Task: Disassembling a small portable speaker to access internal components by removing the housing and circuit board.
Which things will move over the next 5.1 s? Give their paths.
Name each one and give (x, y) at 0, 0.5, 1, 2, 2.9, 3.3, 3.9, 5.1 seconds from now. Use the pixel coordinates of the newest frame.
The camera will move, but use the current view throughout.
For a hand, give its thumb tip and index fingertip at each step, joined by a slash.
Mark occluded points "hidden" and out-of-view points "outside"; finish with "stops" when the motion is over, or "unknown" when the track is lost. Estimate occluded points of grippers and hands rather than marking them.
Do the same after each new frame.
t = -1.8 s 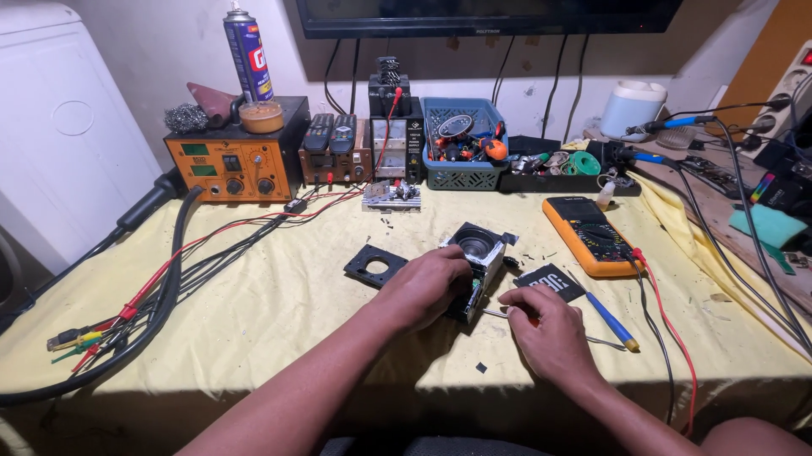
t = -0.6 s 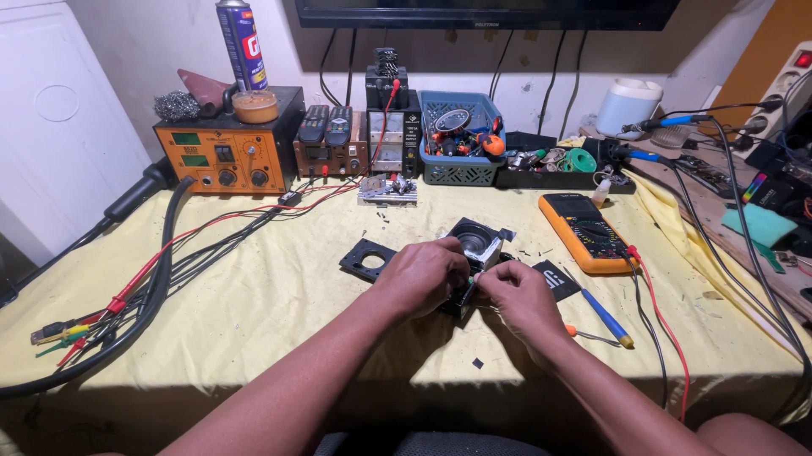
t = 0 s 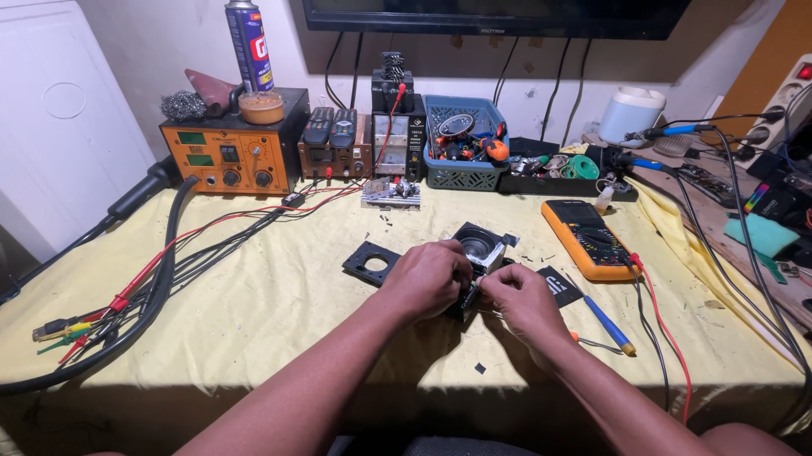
green circuit board: (469, 295) (458, 290) stops
left hand: (461, 279)/(470, 287) (450, 269)/(450, 268) (442, 277)/(440, 276) (413, 279)/(422, 276) (416, 278)/(423, 271) (418, 282)/(423, 276) (429, 276)/(429, 281) (420, 273)/(430, 276)
right hand: (474, 287)/(478, 288) (476, 287)/(480, 286) (476, 290)/(482, 286) (486, 280)/(484, 286) (488, 283)/(486, 277) (486, 284)/(485, 279) (488, 282)/(486, 279) (493, 284)/(485, 280)

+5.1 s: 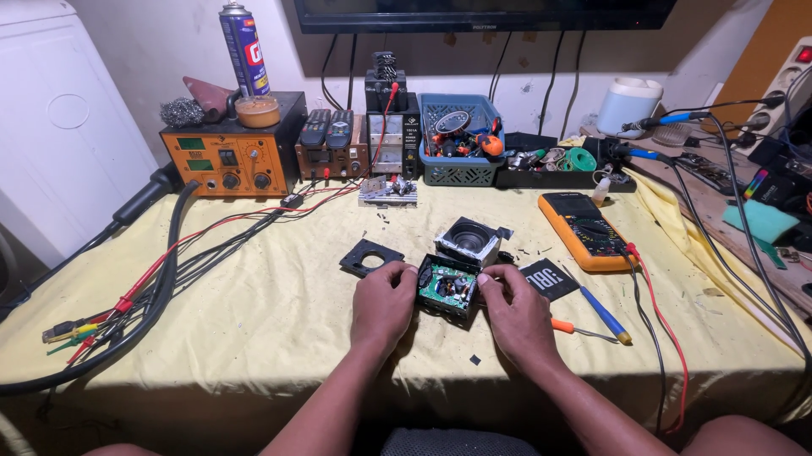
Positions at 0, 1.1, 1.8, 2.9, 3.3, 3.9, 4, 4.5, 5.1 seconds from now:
right hand: (485, 279)/(478, 275) (494, 276)/(484, 285) (475, 278)/(471, 278) (471, 280)/(464, 285) (470, 276)/(469, 287) (471, 281)/(470, 292) (470, 282)/(469, 295) (462, 278)/(470, 291) (469, 272)/(468, 277)

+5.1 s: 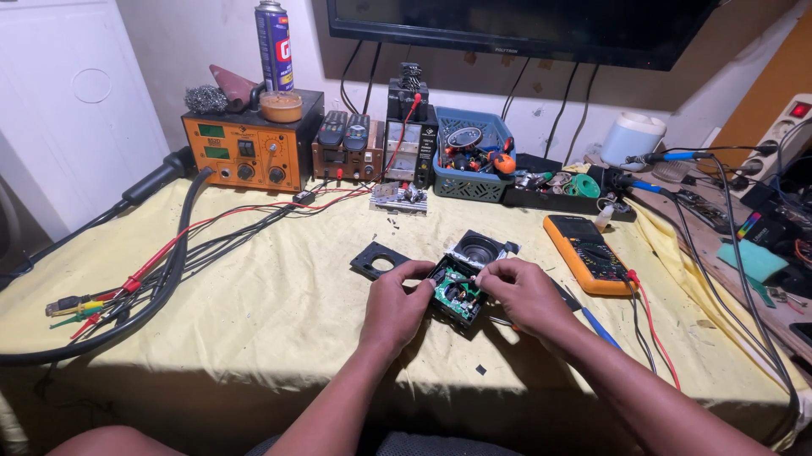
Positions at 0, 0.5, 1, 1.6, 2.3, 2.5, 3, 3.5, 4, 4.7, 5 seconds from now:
small piece of black tape: hidden hidden (508, 223) (480, 222) (477, 226) (475, 226) (475, 225) (475, 226) (477, 226) stops
left hand: (428, 283)/(433, 266) (431, 284)/(436, 267) (431, 283)/(438, 266) (430, 283)/(436, 266) (430, 282)/(436, 266) (430, 282)/(436, 266) (430, 283)/(436, 267) (431, 283)/(436, 268) (439, 287)/(434, 266) (456, 300)/(467, 288) (453, 286)/(456, 284)
right hand: (481, 282)/(478, 286) (497, 256)/(495, 259) (508, 221)/(513, 220) (482, 223)/(485, 219) (474, 228)/(482, 223) (471, 230)/(482, 226) (470, 233)/(483, 225) (482, 216)/(489, 211) (511, 301)/(503, 283) (512, 312)/(499, 303) (515, 312)/(499, 305)

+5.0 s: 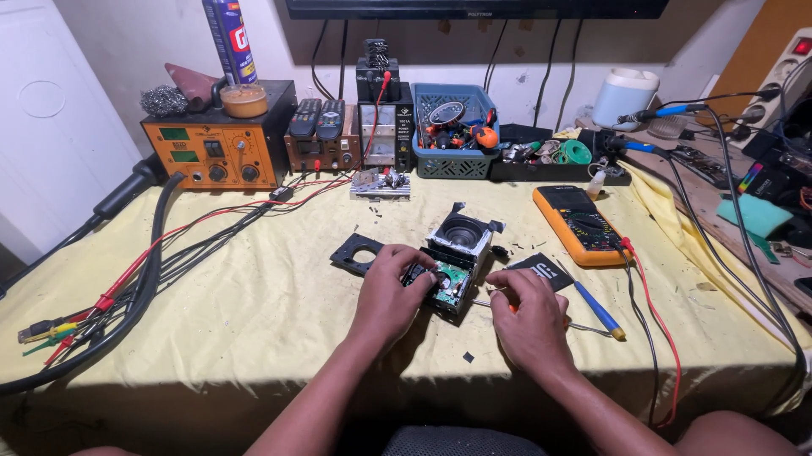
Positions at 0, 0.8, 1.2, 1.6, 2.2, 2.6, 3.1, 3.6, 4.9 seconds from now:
small black speaker housing with driver: (452, 258) (451, 257) (451, 258) (452, 260) (469, 257) (474, 255) (481, 255) (495, 256) (448, 256)
green circuit board: (445, 282) (442, 278) (442, 280) (442, 283) (472, 275) hidden hidden hidden (442, 275)
small piece of black tape: (458, 206) (458, 207) (458, 206) (458, 207) (468, 202) (481, 201) (489, 202) hidden (450, 206)
left hand: (432, 274)/(435, 272) (411, 269)/(415, 267) (405, 267)/(414, 267) (411, 268)/(414, 269) (465, 270)/(421, 236) (480, 269)/(441, 232) (489, 269)/(457, 239) (497, 271)/(474, 226) (426, 275)/(411, 258)
right hand: (500, 294)/(484, 288) (495, 295)/(483, 284) (496, 295)/(482, 292) (466, 297)/(472, 299) (499, 280)/(509, 310) (508, 277)/(514, 310) (509, 278)/(518, 310) (513, 280)/(496, 298) (491, 280)/(478, 286)

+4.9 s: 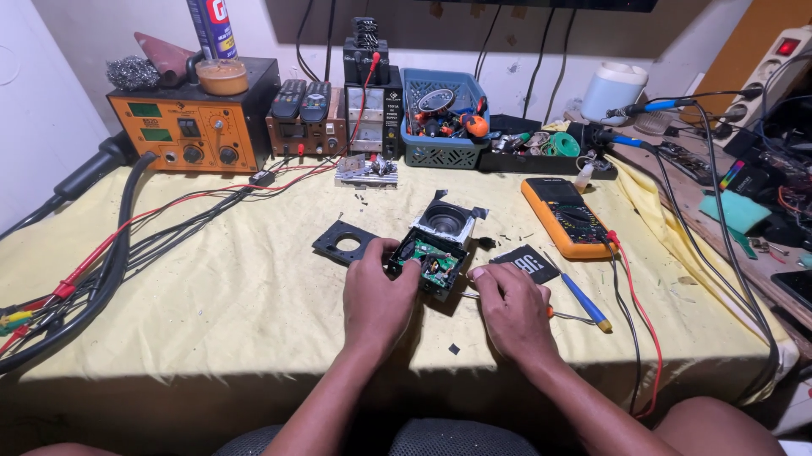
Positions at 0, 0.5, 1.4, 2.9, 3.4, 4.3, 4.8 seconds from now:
left hand: (414, 265)/(398, 247) (403, 259)/(401, 253) (405, 257)/(401, 250) (424, 273)/(432, 246) (413, 261)/(414, 264) (405, 256)/(414, 248) (410, 256)/(412, 251)
right hand: (480, 270)/(466, 276) (483, 272)/(468, 275) (491, 285)/(469, 281) (488, 285)/(468, 287) (488, 285)/(469, 287) (484, 289)/(469, 283) (443, 268)/(436, 257)

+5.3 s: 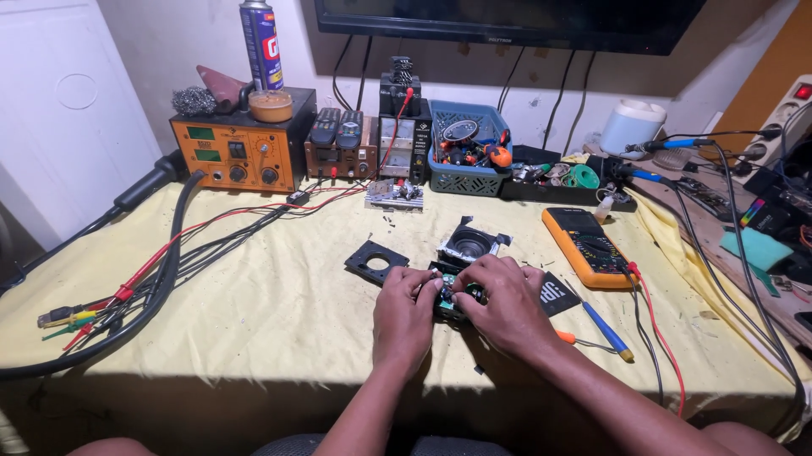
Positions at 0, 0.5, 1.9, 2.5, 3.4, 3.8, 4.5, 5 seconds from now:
right hand: (460, 299)/(457, 295) (482, 286)/(483, 283) (485, 286)/(487, 285) (519, 292)/(512, 282) (460, 291)/(466, 292) (468, 293)/(462, 290) (459, 294)/(462, 302) (500, 284)/(486, 275)

